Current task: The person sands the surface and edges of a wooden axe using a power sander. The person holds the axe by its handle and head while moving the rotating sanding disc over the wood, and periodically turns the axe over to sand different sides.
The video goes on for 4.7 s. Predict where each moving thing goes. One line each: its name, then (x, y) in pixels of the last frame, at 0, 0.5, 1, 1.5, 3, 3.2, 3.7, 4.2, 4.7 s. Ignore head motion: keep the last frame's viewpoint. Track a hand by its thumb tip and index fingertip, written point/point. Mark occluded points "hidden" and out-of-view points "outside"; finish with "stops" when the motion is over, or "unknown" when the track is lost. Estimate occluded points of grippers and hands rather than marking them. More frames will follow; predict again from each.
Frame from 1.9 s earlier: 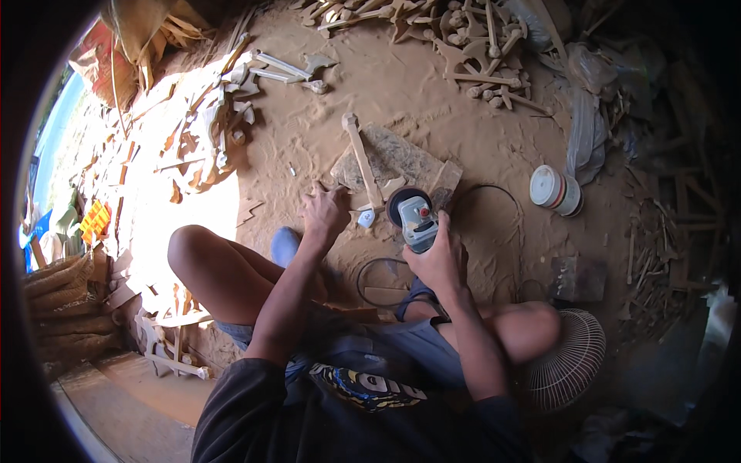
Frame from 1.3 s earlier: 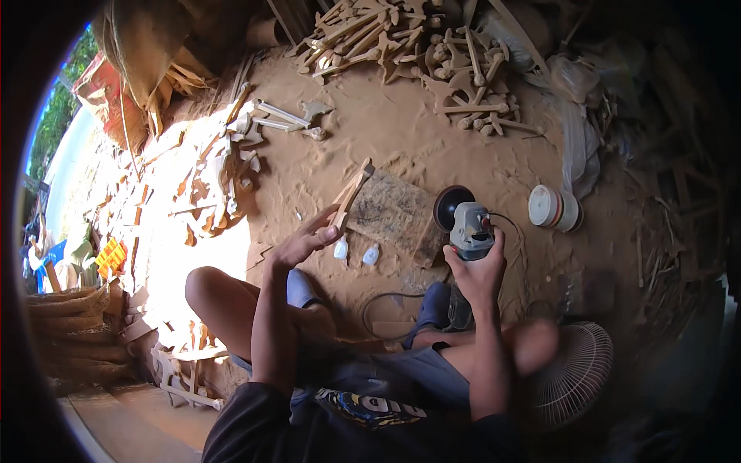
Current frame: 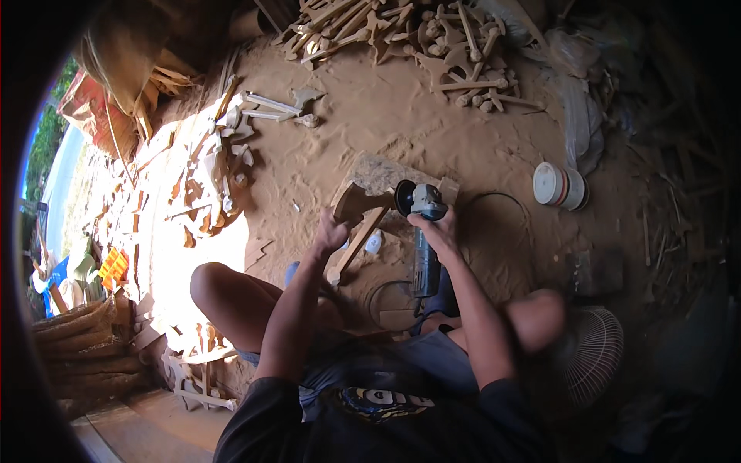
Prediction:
grey and teal power sander: (425, 205) (432, 195) (444, 190) (470, 189) (519, 200) (526, 203) (523, 203) (489, 207) (416, 238)
wooden axe with knobbed handle: (365, 226) (369, 223) (363, 229) (352, 218) (368, 277) (374, 285) (377, 259) (376, 244) (370, 250)
left hand: (356, 221)/(360, 214) (364, 238)/(369, 226) (367, 250)/(374, 224) (378, 269)/(387, 233) (350, 292)/(361, 278) (352, 308)/(363, 293) (358, 265)/(359, 255) (350, 269)/(344, 263) (344, 271)/(346, 265)
right hand: (412, 217)/(436, 206) (420, 210)/(445, 185) (433, 206)/(462, 180) (465, 206)/(492, 187) (502, 214)/(534, 196) (507, 218)/(538, 200) (508, 220)/(539, 203) (480, 228)/(512, 208) (408, 262)/(439, 226)

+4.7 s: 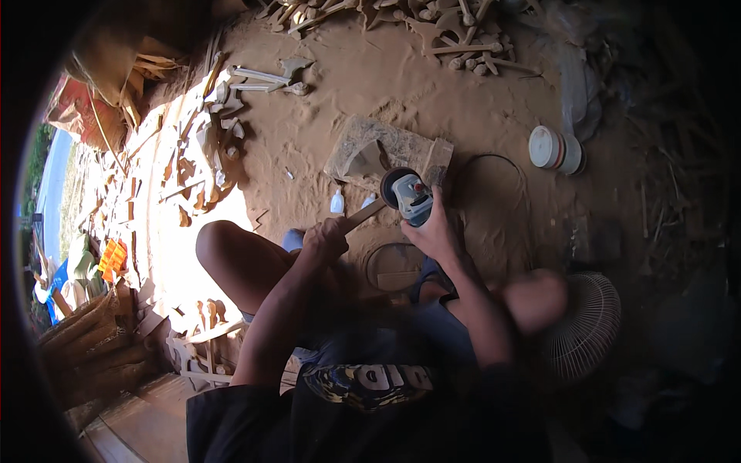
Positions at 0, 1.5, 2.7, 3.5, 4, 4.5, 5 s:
grey and teal power sander: (411, 198) (417, 191) (405, 197) (398, 195) (386, 204) (395, 197) (406, 192)
wooden axe with knobbed handle: (366, 212) (372, 206) (368, 182) (361, 190) (363, 188) (354, 196) (357, 193)
left hand: (340, 234)/(342, 229) (334, 239)/(334, 232) (336, 212)/(334, 218) (334, 213)/(331, 216) (330, 218)/(326, 222) stops
right hand: (404, 223)/(435, 186) (413, 212)/(437, 184) (406, 218)/(426, 183) (397, 220)/(422, 185) (386, 224)/(407, 191) (393, 217)/(416, 187) (402, 212)/(430, 182)

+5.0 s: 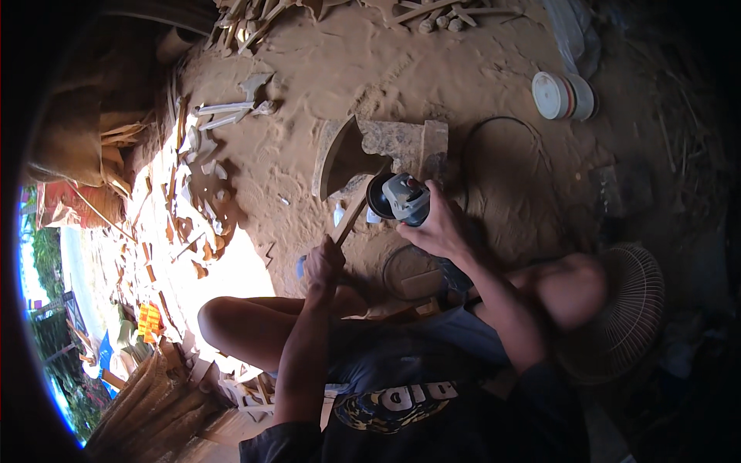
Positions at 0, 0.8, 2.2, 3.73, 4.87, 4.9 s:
grey and teal power sander: (405, 199) (419, 180) (412, 165) (455, 141) (573, 157) (576, 154)
wooden axe with knobbed handle: (358, 204) (366, 196) (365, 195) (347, 180) (223, 206) (214, 207)
left hand: (334, 242)/(331, 249) (333, 243)/(330, 247) (333, 243)/(330, 251) (340, 231)/(336, 232) (296, 267)/(306, 255) (290, 265)/(300, 253)
right hand: (406, 224)/(431, 178) (415, 206)/(440, 163) (413, 191)/(436, 148) (439, 161)/(458, 140) (597, 132)/(569, 137) (601, 131)/(574, 134)

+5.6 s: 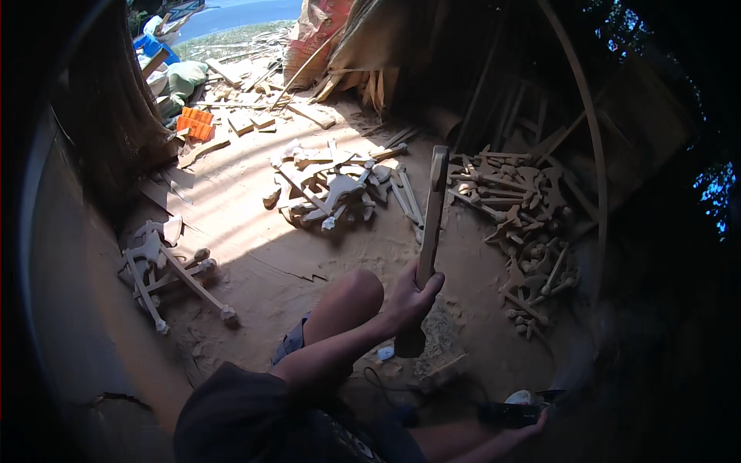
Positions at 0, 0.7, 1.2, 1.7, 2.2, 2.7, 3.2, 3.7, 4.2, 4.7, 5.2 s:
grey and teal power sander: (521, 413) (518, 406) (528, 406) (521, 421) (528, 421) (487, 397) (514, 431) (515, 435) (467, 382) (454, 361) (451, 360)
wooden axe with knobbed handle: (189, 279) (189, 279) (189, 279) (206, 258) (428, 245) (419, 348) (450, 370) (475, 353) (440, 344) (436, 339) (431, 340)
left hand: (440, 270)/(433, 275) (290, 285)/(284, 288) (209, 285)/(205, 292) (219, 269)/(216, 265) (368, 240)/(364, 233) (375, 355)/(378, 349) (419, 340)/(438, 321) (421, 343)/(419, 337) (395, 357)/(394, 352) (403, 359)/(407, 351) (399, 363)/(405, 354)
right hand: (550, 410)/(539, 405) (546, 397)/(536, 392) (548, 392)/(538, 387) (552, 417)/(541, 413) (534, 408)/(534, 408) (472, 398)/(493, 403) (503, 425)/(518, 435) (501, 426)/(518, 437) (451, 388)/(476, 387) (439, 369)/(463, 363) (437, 369)/(465, 364)

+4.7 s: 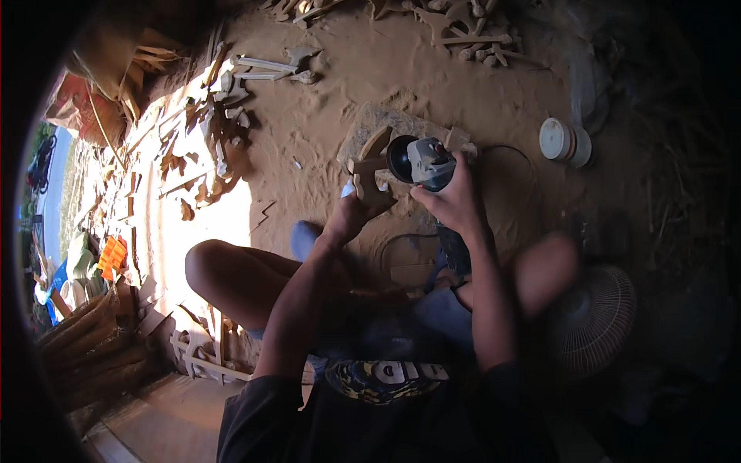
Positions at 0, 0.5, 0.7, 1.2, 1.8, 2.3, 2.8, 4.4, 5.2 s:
grey and teal power sander: (428, 163) (425, 166) (435, 163) (454, 159) (418, 169) (396, 175) (407, 176) (412, 160) (404, 160)
wooden axe with knobbed handle: (380, 164) (380, 166) (388, 166) (405, 164) (376, 171) (364, 179) (372, 178) (356, 166) (351, 161)
left hand: (384, 205)/(381, 193) (387, 210)/(384, 195) (388, 209)/(386, 193) (388, 210)/(385, 198) (387, 210)/(381, 199) (383, 209)/(374, 205) (388, 210)/(377, 209) (361, 219)/(350, 196) (355, 236)/(356, 191)
right hand: (421, 187)/(442, 156) (417, 190)/(446, 156) (427, 186)/(457, 152) (441, 176)/(472, 148) (408, 199)/(445, 154) (392, 207)/(417, 154) (402, 205)/(432, 159) (416, 184)/(437, 146) (406, 185)/(423, 148)

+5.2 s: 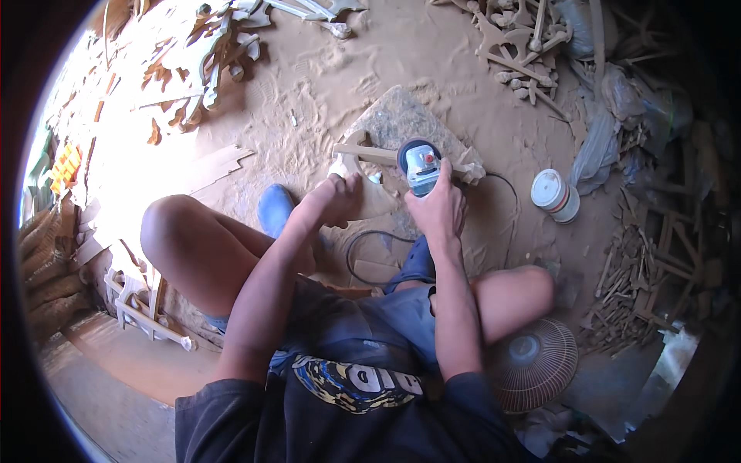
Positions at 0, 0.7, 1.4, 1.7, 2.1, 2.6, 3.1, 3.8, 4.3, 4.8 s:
grey and teal power sander: (421, 167) (397, 153) (370, 144) (368, 140) (361, 141) (415, 100) (518, 174) (446, 143) (450, 139) (512, 159)
wooden axe with knobbed handle: (382, 156) (369, 155) (359, 157) (360, 158) (364, 161) (382, 136) (331, 143) (363, 150) (359, 149) (374, 157)
left hand: (334, 222)/(353, 177) (344, 224)/(358, 177) (356, 227)/(365, 178) (359, 225)/(366, 176) (369, 219)/(368, 193) (357, 165)/(334, 165) (283, 149)/(272, 137) (338, 141)/(326, 127) (333, 142)/(324, 135) (383, 137)/(350, 133)
right hand: (414, 193)/(446, 163) (394, 180)/(420, 143) (373, 174)/(396, 131) (368, 171)/(391, 126) (362, 170)/(383, 121) (411, 133)/(446, 89) (496, 192)/(530, 166) (429, 165)/(461, 138) (433, 160)/(470, 137) (491, 177)/(525, 161)

